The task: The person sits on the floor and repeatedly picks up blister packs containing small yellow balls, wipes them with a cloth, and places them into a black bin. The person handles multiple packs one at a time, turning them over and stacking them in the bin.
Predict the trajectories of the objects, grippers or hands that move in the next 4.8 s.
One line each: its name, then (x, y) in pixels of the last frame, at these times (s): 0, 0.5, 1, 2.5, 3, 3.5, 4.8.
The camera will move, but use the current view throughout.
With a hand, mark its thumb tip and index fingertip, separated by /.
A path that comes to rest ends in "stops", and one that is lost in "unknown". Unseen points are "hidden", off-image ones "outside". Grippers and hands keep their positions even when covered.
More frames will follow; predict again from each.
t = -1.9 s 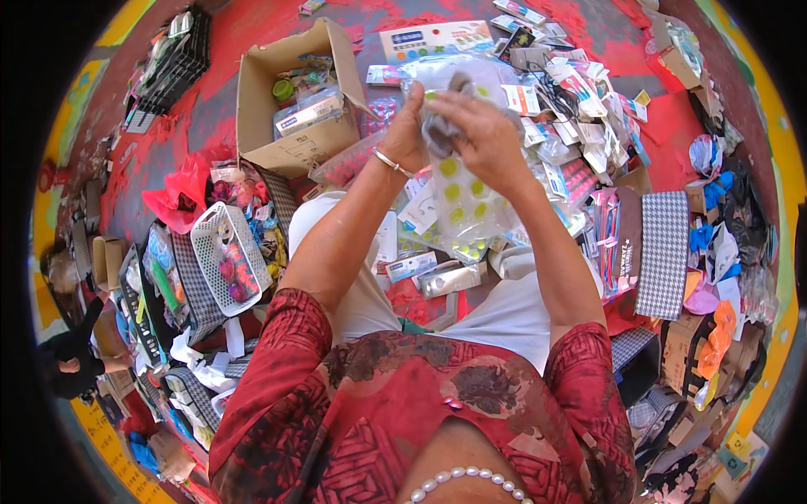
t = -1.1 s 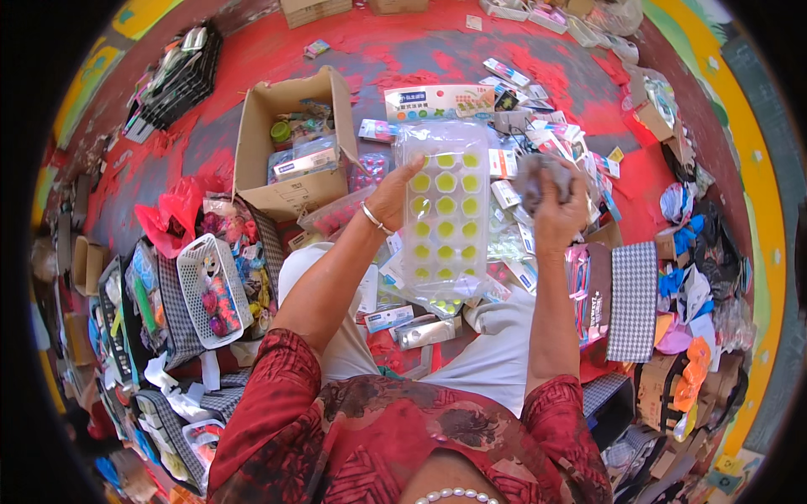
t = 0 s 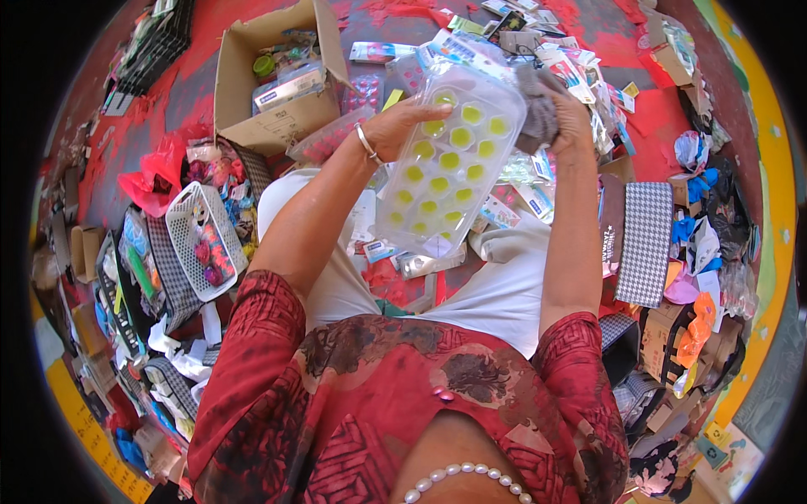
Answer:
gray cloth: (537, 111) (427, 103) (576, 219) (466, 226) (462, 203) (467, 189) (508, 13)
clear blister pack with yellow balls: (450, 157) (452, 137) (449, 92) (447, 91) (404, 84) (414, 74) (447, 154)
left hand: (451, 106)/(462, 105) (413, 59)/(443, 70) (381, 38)/(410, 35) (378, 41)/(420, 32) (337, 38)/(403, 24) (361, 46)/(411, 35) (419, 151)/(455, 120)
right hand: (537, 85)/(534, 75) (439, 109)/(437, 90) (582, 204)/(588, 195) (468, 191)/(484, 160) (467, 182)/(474, 140) (463, 199)/(462, 147) (523, 12)/outside

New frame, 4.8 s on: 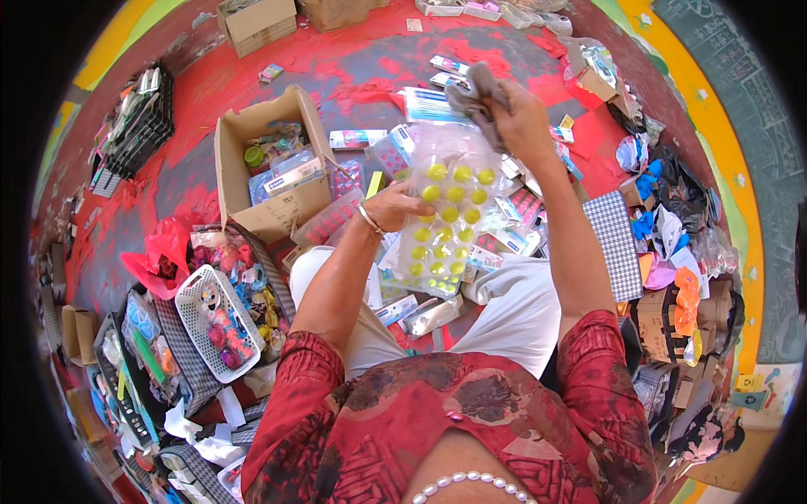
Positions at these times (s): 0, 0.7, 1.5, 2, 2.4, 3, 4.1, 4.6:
gray cloth: (477, 101) (570, 67) (528, 140) (527, 170) (434, 213) (456, 233) (480, 209) (469, 240)
clear blister pack with yellow balls: (448, 212) (452, 206) (453, 223) (441, 194) (424, 173) (417, 162) (426, 194) (453, 206)
left hand: (429, 212)/(447, 186) (432, 204)/(453, 180) (418, 227)/(445, 204) (408, 159)/(429, 155) (379, 141)/(409, 140) (370, 137)/(401, 130) (362, 151)/(384, 146) (397, 168)/(409, 170)
right hand: (487, 99)/(487, 87) (566, 59)/(567, 56) (508, 131)/(518, 123) (532, 145)/(528, 142) (422, 244)/(412, 234) (476, 234)/(470, 220) (479, 170)/(467, 174) (468, 193)/(462, 190)

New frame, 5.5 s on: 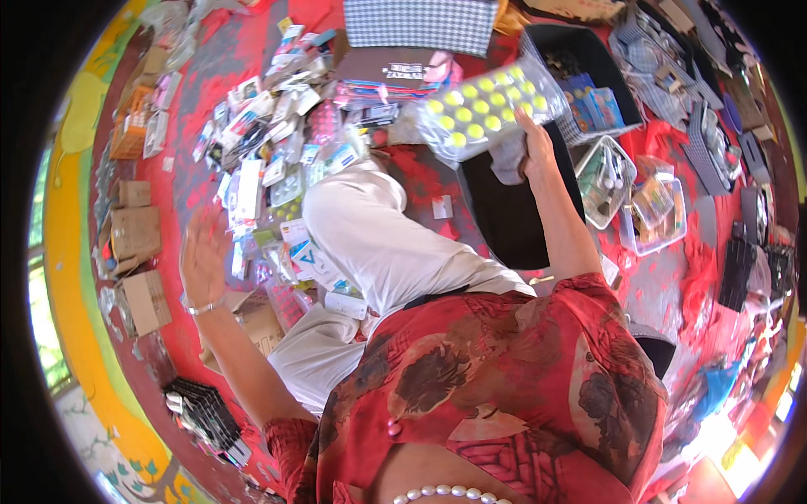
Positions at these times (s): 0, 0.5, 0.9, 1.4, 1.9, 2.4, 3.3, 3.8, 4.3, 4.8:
gray cloth: (508, 157) (512, 195) (490, 195) (515, 192) (430, 73) (330, 168) (260, 200) (235, 200) (211, 174) (243, 162)
clear blister pack with yellow balls: (489, 107) (500, 147) (500, 151) (496, 145) (496, 145) hidden hidden hidden hidden hidden
clear blister pack with yellow balls: (314, 195) (314, 195) (314, 195) (314, 195) (314, 195) (319, 200) (229, 219) (228, 259) (254, 249) (256, 256)
left hand: (188, 231)/(202, 204) (245, 293)/(254, 283) (268, 306)/(277, 299) (274, 305)/(278, 299) (255, 287)/(259, 281) (217, 305)/(217, 295) (222, 283)/(227, 270) (227, 274)/(224, 255) (256, 277)/(241, 246) (258, 284)/(243, 251)
right hand: (517, 111)/(508, 109) (513, 166)/(521, 179) (492, 167)/(504, 164) (513, 166)/(515, 174) (403, 49)/(406, 53) (325, 188)/(312, 183) (235, 199)/(238, 199) (204, 193)/(218, 192) (214, 165)/(209, 159) (233, 151)/(236, 143)

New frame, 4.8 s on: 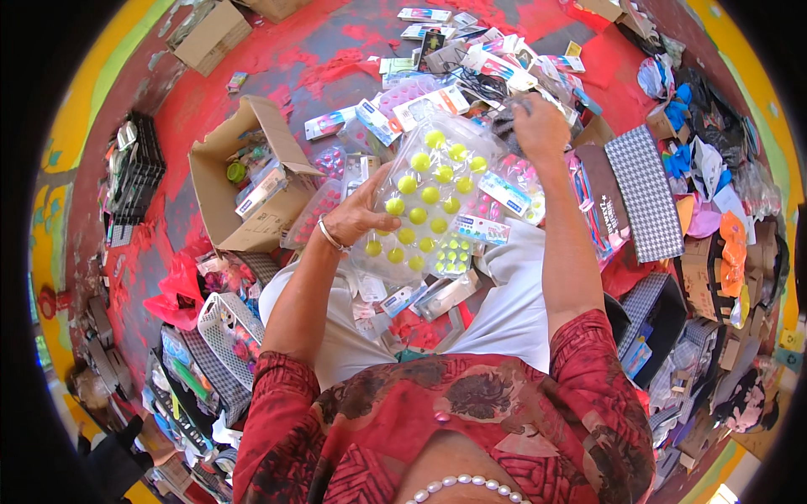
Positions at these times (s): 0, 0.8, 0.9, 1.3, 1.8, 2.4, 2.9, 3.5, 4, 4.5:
gray cloth: (507, 120) (502, 124) (519, 125) (357, 152) (437, 304) (437, 307) (449, 295) (503, 261) (392, 209) (445, 275)
clear blister pack with yellow balls: (422, 198) (396, 173) (379, 166) (404, 213) (332, 163) (283, 203) (262, 224) (242, 232) (245, 208) (254, 215)
left hand: (401, 227)/(407, 168) (372, 203)/(372, 150) (360, 199)/(358, 148) (342, 203)/(371, 175) (288, 186)/(305, 160) (257, 211)/(264, 182) (232, 245)/(264, 188) (335, 277)/(336, 224) (333, 250)/(347, 209) (346, 256)/(354, 199)
right hand: (519, 105)/(525, 103) (507, 115)/(507, 102) (526, 107)/(526, 96) (375, 154)/(371, 130) (481, 301)/(472, 298) (420, 273)/(392, 229) (419, 250)/(425, 245) (540, 213)/(530, 208) (374, 179)/(394, 162) (441, 248)/(445, 239)

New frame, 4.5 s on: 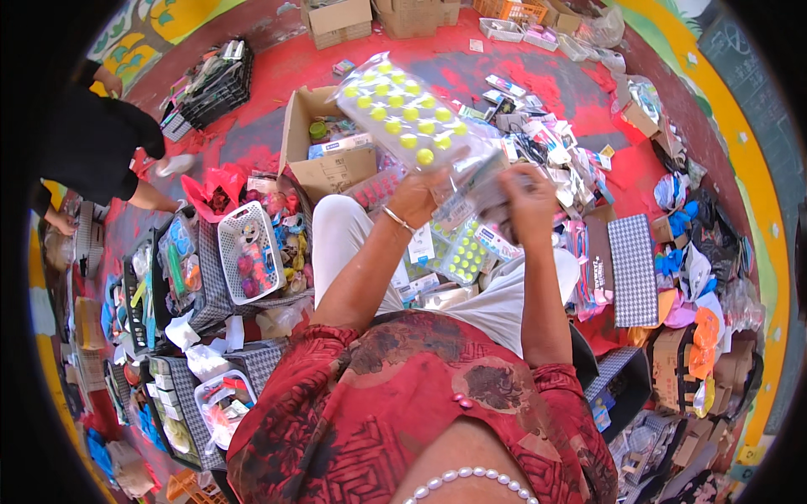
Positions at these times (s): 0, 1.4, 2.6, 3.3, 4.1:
gray cloth: (497, 199) (500, 244) (516, 196) (500, 94) (590, 137)
clear blister pack with yellow balls: (403, 116) (430, 139) (409, 109) (473, 154) (483, 139)
left hand: (447, 162)/(457, 144) (426, 168)/(444, 155) (415, 143)/(416, 121) (452, 207)/(463, 166) (455, 192)/(449, 144)
right hand: (502, 178)/(505, 177) (488, 226)/(490, 200) (538, 172)/(540, 169) (511, 70)/(510, 67) (599, 99)/(599, 100)

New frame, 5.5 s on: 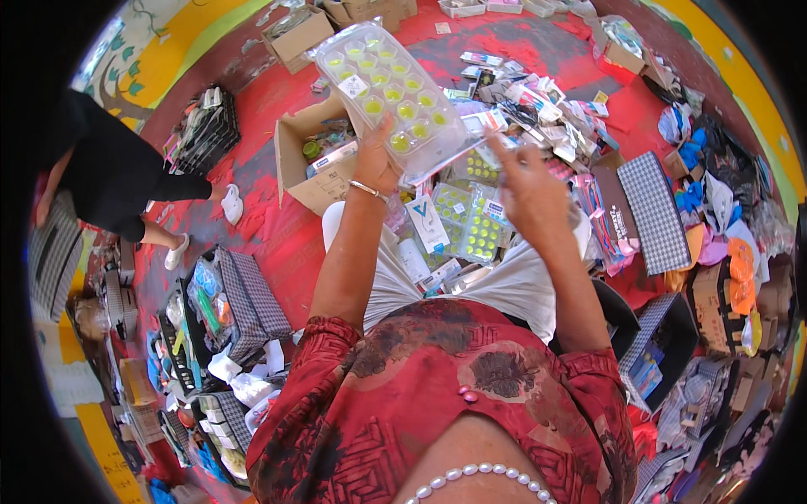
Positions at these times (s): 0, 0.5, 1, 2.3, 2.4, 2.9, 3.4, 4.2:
gray cloth: (511, 183) (488, 200) (535, 138) (562, 378) (538, 385) (518, 360) (532, 371) (469, 194)
clear blister pack with yellow balls: (391, 98) (376, 106) (427, 115) (558, 349) (557, 349) (550, 348) (555, 345) hidden
left hand: (387, 113)/(397, 100) (353, 106)/(382, 94) (386, 151)/(407, 145) (424, 176)/(433, 174) (426, 178)/(433, 177) (417, 191)/(424, 191) (425, 189)/(430, 189) (406, 144)/(409, 141)
right hand: (516, 182)/(492, 139) (476, 141)/(472, 129) (519, 55)/(526, 65) (572, 374)/(575, 377) (549, 375)/(545, 378) (539, 360)/(537, 361) (561, 366)/(563, 363) (478, 196)/(478, 202)

